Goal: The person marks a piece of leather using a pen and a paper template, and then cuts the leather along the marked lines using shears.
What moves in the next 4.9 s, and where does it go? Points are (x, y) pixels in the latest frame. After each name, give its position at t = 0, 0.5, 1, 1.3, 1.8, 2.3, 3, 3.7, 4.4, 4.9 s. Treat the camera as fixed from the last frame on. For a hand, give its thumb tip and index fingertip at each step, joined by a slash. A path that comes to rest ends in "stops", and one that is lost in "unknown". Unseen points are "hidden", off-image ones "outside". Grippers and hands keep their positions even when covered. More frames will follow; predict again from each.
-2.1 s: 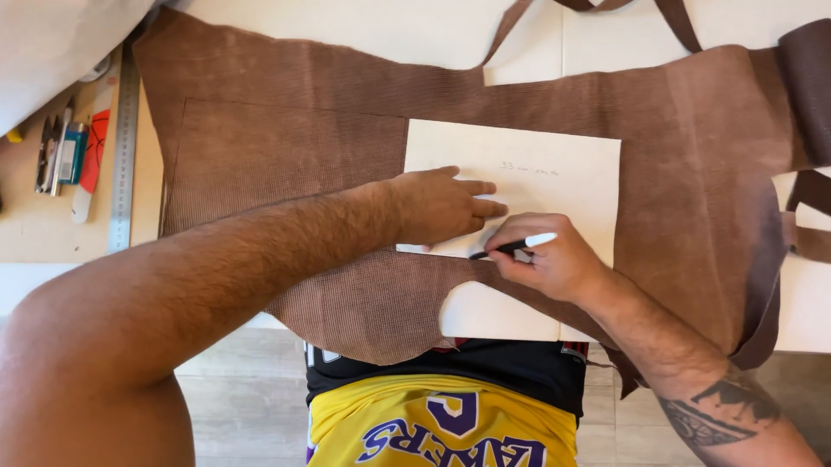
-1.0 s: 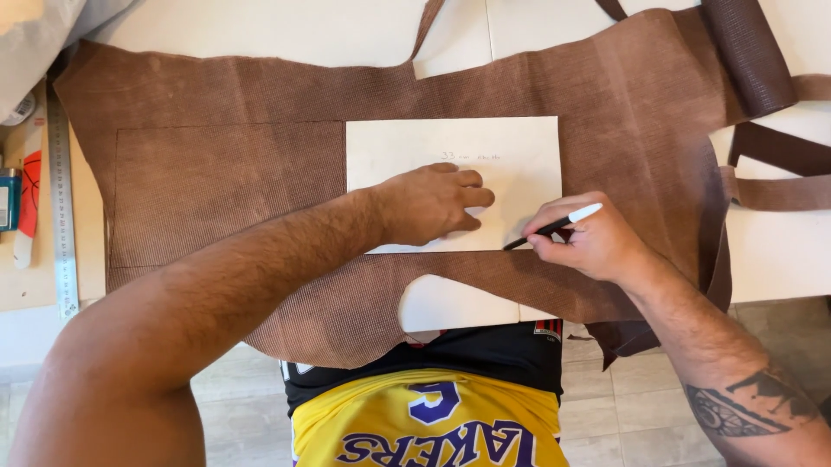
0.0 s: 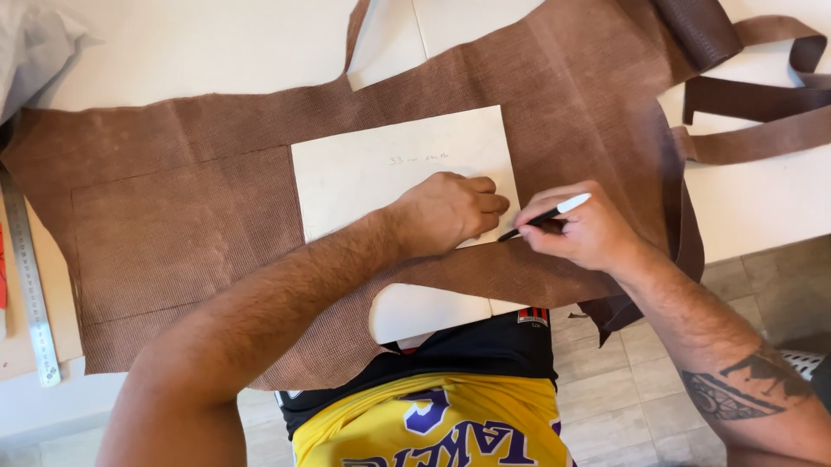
black pen with white cap: (545, 217) (567, 211) (574, 209) (603, 205) (601, 260) (600, 260) (581, 291) (577, 289) (569, 292) (564, 291)
left hand: (477, 238)/(482, 224) (487, 228)/(501, 226) (490, 228)/(511, 230) (490, 230)/(513, 230) (488, 233)/(513, 231) stops
right hand: (516, 227)/(515, 229) (540, 220)/(538, 224) (548, 215)/(547, 219) (564, 212)/(562, 210) (562, 253)/(565, 248) (564, 251)/(567, 247) (557, 265)/(561, 265) (558, 262)/(560, 266) (553, 261)/(555, 267) (549, 262)/(551, 265)

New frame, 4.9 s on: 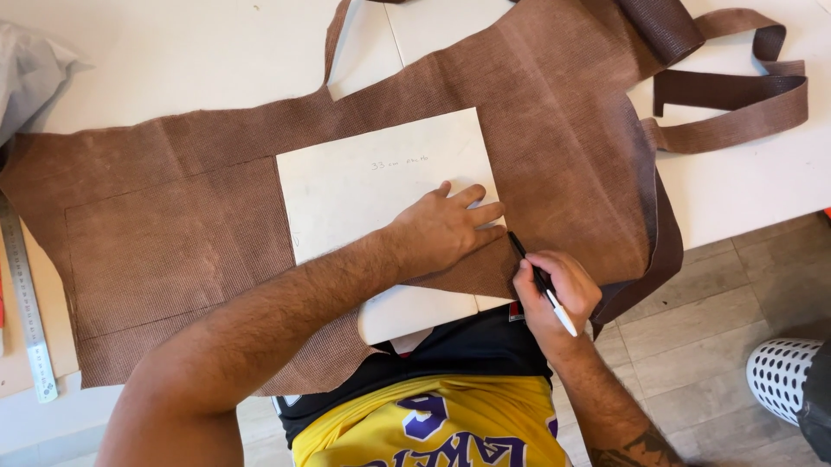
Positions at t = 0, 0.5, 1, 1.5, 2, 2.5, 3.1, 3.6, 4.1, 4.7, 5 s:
black pen with white cap: (541, 283) (538, 280) (534, 266) (531, 252) (525, 238) (510, 210) (503, 185) (500, 167) (497, 148) (496, 143) (496, 141)
left hand: (465, 234)/(494, 230) (476, 229)/(485, 225) (471, 234)/(478, 207) (469, 210)/(473, 198) (471, 213)/(476, 163) stops
right hand: (525, 255)/(527, 258) (520, 254)/(522, 255) (515, 243)/(517, 242) (513, 230)/(513, 228) (507, 219)/(507, 217) (495, 194)/(497, 191) (489, 171)/(491, 166) (486, 153)/(488, 148) (483, 133)/(486, 128) (481, 129)/(484, 124) (480, 127)/(483, 120)

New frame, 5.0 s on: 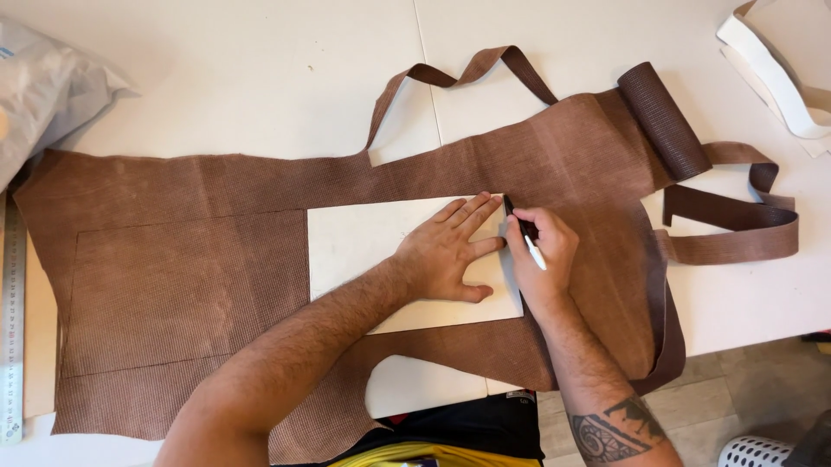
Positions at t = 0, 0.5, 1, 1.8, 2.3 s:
black pen with white cap: (525, 232) (561, 179) (550, 178) (548, 181) (546, 167)
left hand: (488, 296)/(502, 241) (488, 295)/(501, 243) (489, 295)/(501, 241) (488, 296)/(500, 244) (491, 316)/(501, 257)
right hand: (511, 216)/(515, 211) (539, 178)/(539, 179) (529, 177)/(528, 180) (529, 179)/(528, 184) (542, 175)/(549, 176)

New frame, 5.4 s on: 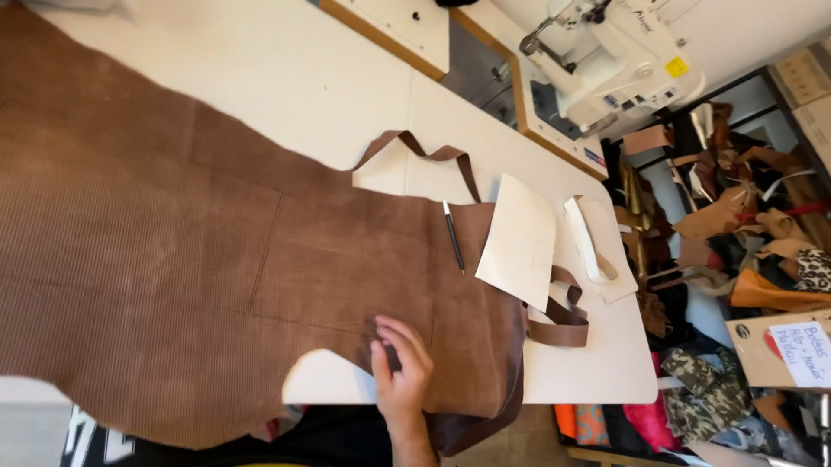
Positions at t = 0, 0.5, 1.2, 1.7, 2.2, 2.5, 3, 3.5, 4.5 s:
red-handled scissors: hidden hidden outside (330, 404) (398, 388) (387, 434) (404, 267) (392, 276) (435, 284)
right hand: (379, 339)/(376, 330) (378, 347)/(376, 338) (277, 416)/(265, 400) outside/(273, 438) (404, 458)/(363, 400) outside/(361, 439) (423, 303)/(422, 276) (415, 303)/(420, 294) outside/(342, 447)

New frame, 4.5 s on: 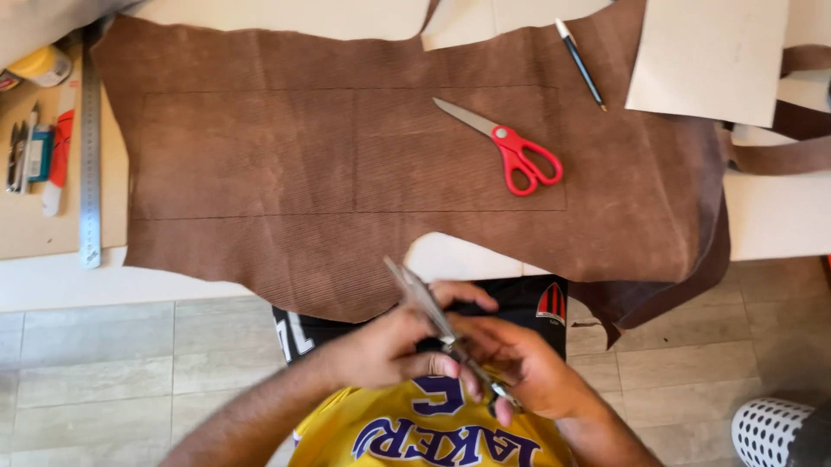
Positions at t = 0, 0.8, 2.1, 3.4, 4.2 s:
large brown leather piece: (408, 150) (420, 154) (446, 144) (444, 145) (439, 134)
black-handled metal shears: (451, 340) (688, 201) (519, 428) (446, 340) (457, 318)
left hand: (454, 370)/(492, 334) (467, 259)/(477, 186) (412, 295)/(409, 275) (417, 318)/(430, 308) (403, 312)/(426, 302)
right hand: (493, 423)/(451, 320) (672, 243)/(708, 212) outside/(514, 435) (446, 375)/(445, 369) (459, 369)/(459, 370)

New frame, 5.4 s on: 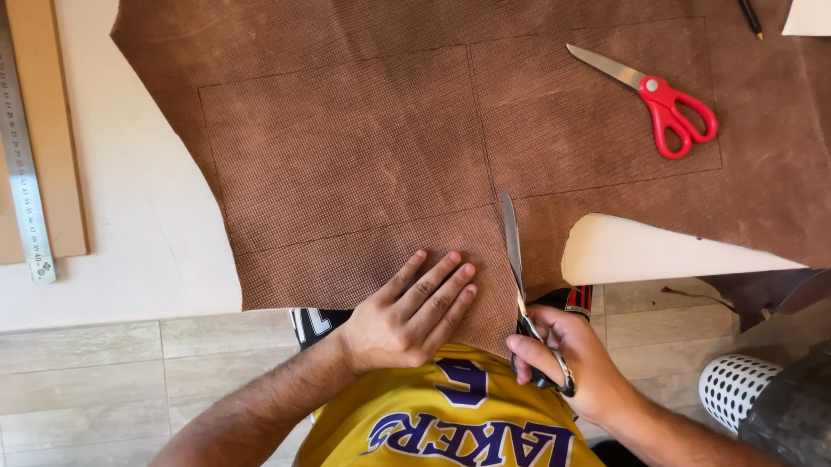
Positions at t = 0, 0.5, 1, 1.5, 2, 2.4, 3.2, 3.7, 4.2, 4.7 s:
black-handled metal shears: (525, 306) (524, 303) (525, 293) (523, 295) (521, 292) (517, 281) (516, 262) (515, 261) (516, 239) (517, 247)
left hand: (452, 315)/(476, 289) (432, 312)/(458, 280) stops
right hand: (508, 341)/(505, 344) (509, 340)/(516, 353) (504, 326)/(496, 322) (505, 334)/(493, 319) (499, 333)/(493, 323) (499, 321)/(500, 329) (499, 305)/(497, 306) (500, 306)/(495, 304) (501, 280)/(496, 285) (501, 290)/(507, 300)

